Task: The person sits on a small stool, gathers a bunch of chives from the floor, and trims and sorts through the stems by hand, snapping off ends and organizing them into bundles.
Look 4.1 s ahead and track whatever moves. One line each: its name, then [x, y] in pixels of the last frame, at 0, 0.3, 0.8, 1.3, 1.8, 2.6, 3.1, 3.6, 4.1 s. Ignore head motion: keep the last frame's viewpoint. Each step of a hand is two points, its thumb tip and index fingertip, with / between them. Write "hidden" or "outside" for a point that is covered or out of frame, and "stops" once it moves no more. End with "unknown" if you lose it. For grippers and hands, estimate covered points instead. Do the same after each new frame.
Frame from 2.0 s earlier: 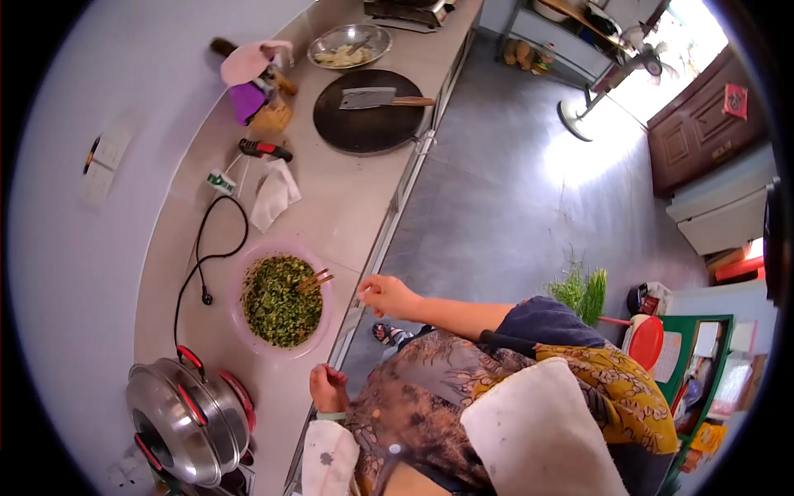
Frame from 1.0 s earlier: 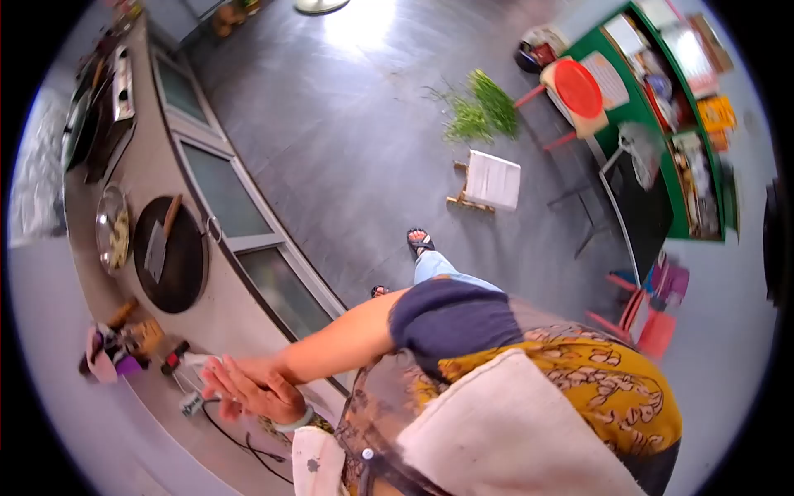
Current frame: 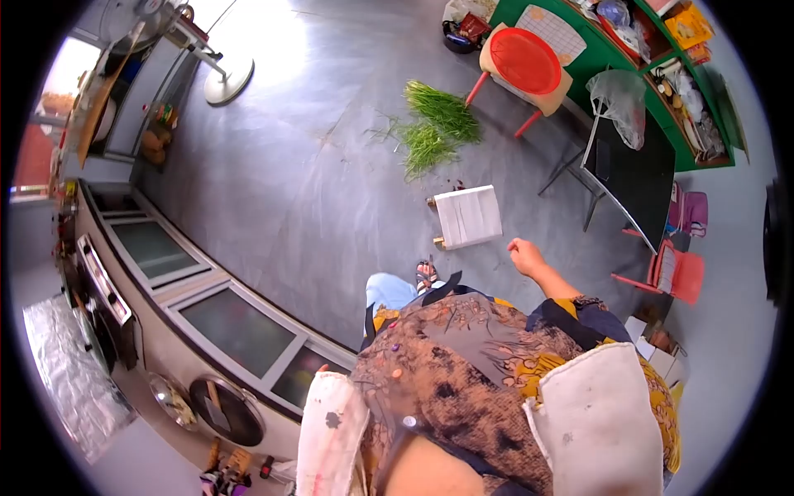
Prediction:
left hand: [339, 367]/[333, 363] [309, 296]/[303, 293] [271, 188]/[271, 184] [286, 203]/[286, 200] [340, 217]/[341, 215] [328, 173]/[331, 166] [385, 155]/[384, 133] [435, 210]/[432, 194] [365, 125]/[361, 102]
right hand: [512, 250]/[510, 249] [487, 236]/[486, 236] [471, 232]/[471, 233] [485, 240]/[484, 241] [484, 194]/[491, 196] [462, 98]/[464, 101] [433, 42]/[426, 28] [510, 98]/[512, 91] [447, 61]/[447, 38]

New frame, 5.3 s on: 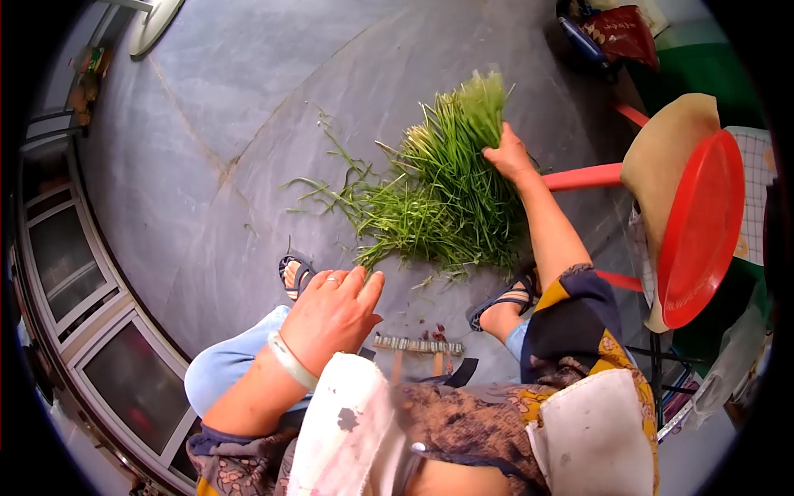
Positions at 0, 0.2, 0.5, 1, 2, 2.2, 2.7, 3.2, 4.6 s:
large bunch of green chives: [489, 143] [482, 148] [479, 146] [509, 147] [557, 133] [648, 133] [710, 334] [438, 354] [456, 421]
left hand: [371, 324]/[379, 277] [371, 325]/[380, 281] [372, 324]/[382, 280] [374, 313]/[383, 273] [478, 172]/[490, 158] [470, 177]/[479, 162] [429, 157]/[423, 132] [453, 347]/[457, 335] [408, 434]/[419, 378]
right hand: [485, 146]/[495, 124] [481, 158]/[495, 135] [465, 143]/[491, 117] [497, 136]/[495, 128] [548, 139]/[539, 127] [648, 142]/[628, 106] [753, 193]/[729, 143] [433, 294]/[427, 290] [459, 391]/[459, 361]

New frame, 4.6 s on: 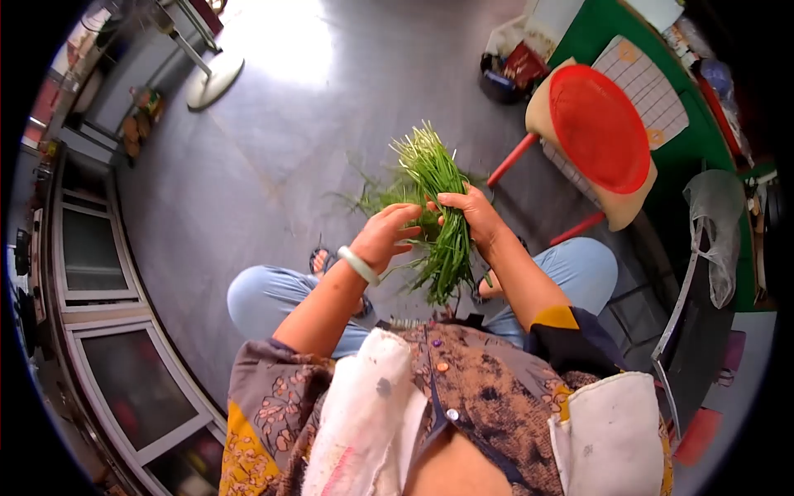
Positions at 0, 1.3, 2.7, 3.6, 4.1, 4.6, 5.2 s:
large bunch of green chives: [444, 208] [390, 131] [394, 140] [384, 148] [396, 153] stops
small bundle of chive stems: hidden hidden hidden hidden [467, 127] [439, 129] [439, 136]
left hand: [413, 208]/[417, 203] [400, 123]/[410, 124] [416, 149]/[415, 143] [398, 147]/[398, 144] [412, 149]/[414, 148] [413, 152]/[418, 151] [412, 150]/[420, 151]
right hand: [441, 197]/[437, 185] [429, 105]/[426, 101] [425, 132]/[419, 128] [435, 153]/[437, 153] [464, 83]/[454, 95] [415, 126]/[419, 133] [416, 131]/[415, 135]

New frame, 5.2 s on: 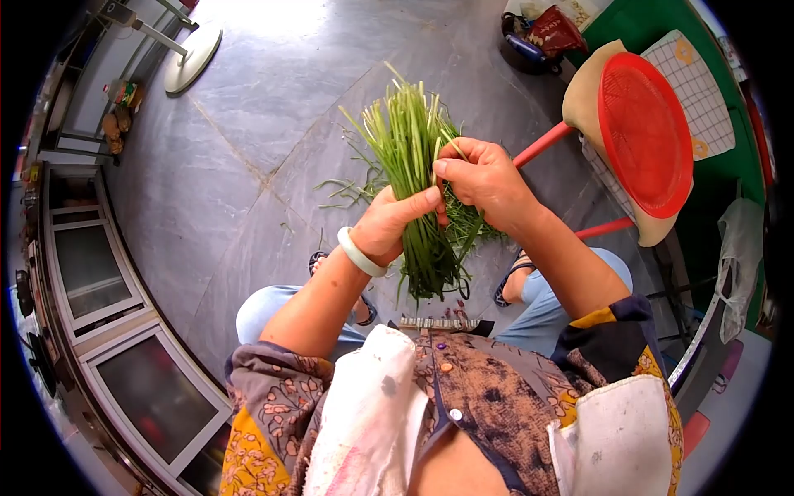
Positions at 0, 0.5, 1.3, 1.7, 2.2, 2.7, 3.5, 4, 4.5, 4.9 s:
large bunch of green chives: [417, 192] [371, 174] [399, 175] [404, 180] [396, 181] [407, 181] [402, 189] [314, 162] [391, 174] [404, 175]
small bundle of chive stems: [471, 171] [518, 129] [468, 160] [489, 146] [483, 174] [498, 134] [497, 122] [552, 114] [468, 146] [456, 157]
left hand: [433, 192]/[443, 185] [395, 175]/[392, 166] [433, 178]/[425, 171] [429, 184]/[426, 178] [416, 178]/[418, 173] [435, 195]/[434, 190] [419, 189]/[423, 180] [340, 159]/[334, 163] [418, 171]/[422, 166] [434, 184]/[434, 170]
right hand: [439, 163]/[438, 168] [529, 93]/[515, 87] [441, 156]/[434, 155] [464, 135]/[463, 139] [463, 147]/[447, 152] [490, 102]/[474, 122] [498, 100]/[489, 104] [559, 76]/[560, 89] [462, 124]/[462, 130] [432, 159]/[431, 156]

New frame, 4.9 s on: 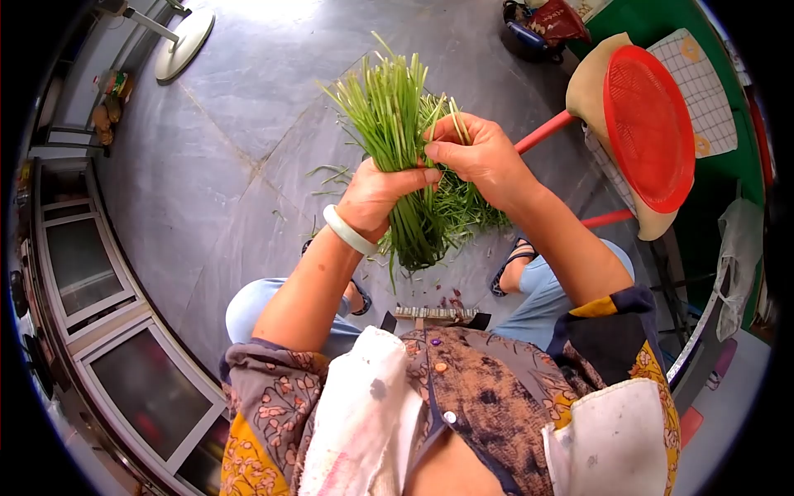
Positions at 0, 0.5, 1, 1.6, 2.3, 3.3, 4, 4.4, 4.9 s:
large bunch of green chives: [399, 161] [396, 167] [402, 171] [396, 167] [396, 171] [421, 172] [341, 150] [277, 150] [394, 162]
small bundle of chive stems: [457, 143] [456, 147] [456, 147] [478, 126] [485, 133] [468, 133] [536, 108] [553, 101] [473, 127]
left hand: [432, 171]/[431, 156] [422, 171]/[424, 158] [422, 170]/[429, 157] [424, 167]/[424, 157] [427, 166]/[430, 157] [448, 193]/[454, 175] [368, 163]/[364, 157] [305, 157]/[299, 162] [424, 166]/[428, 154]
right hand: [431, 144]/[428, 141] [444, 146]/[432, 143] [434, 146]/[430, 151] [451, 121]/[452, 129] [480, 87]/[469, 118] [435, 137]/[433, 140] [537, 68]/[533, 73] [559, 64]/[555, 65] [452, 112]/[447, 112]

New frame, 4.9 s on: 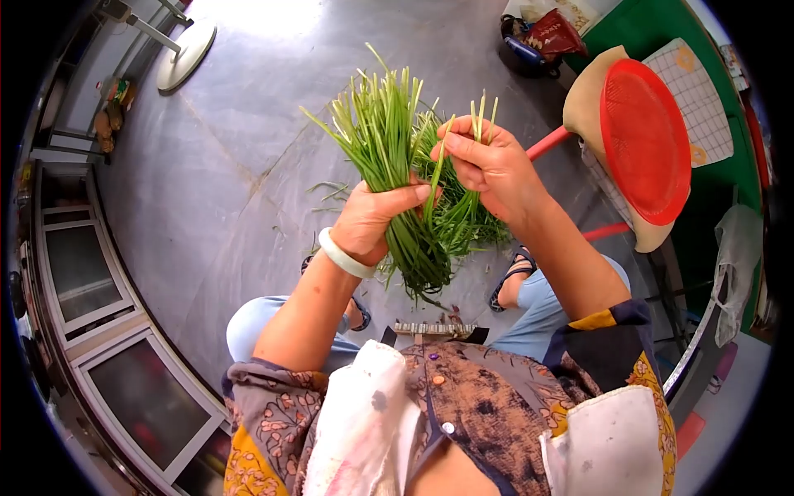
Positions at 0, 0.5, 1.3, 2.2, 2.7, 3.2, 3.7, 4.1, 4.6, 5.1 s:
small bundle of chive stems: [471, 149] [454, 167] [451, 169] [465, 155] [465, 161] [466, 162] [473, 153] [469, 156] [507, 133] [457, 168]
left hand: [423, 188]/[427, 176] [417, 187]/[412, 178] [420, 188]/[415, 182] [429, 198]/[428, 183] [420, 193]/[419, 181] [417, 197]/[416, 187] [416, 196]/[413, 183] [424, 195]/[420, 183] [412, 195]/[409, 184] [420, 190]/[423, 177]
right hand: [451, 135]/[446, 135] [432, 170]/[434, 174] [437, 170]/[441, 174] [432, 167]/[437, 174] [431, 169]/[432, 179] [436, 175]/[438, 189] [443, 158]/[439, 159] [443, 152]/[448, 167] [476, 127]/[475, 139] [425, 176]/[422, 186]

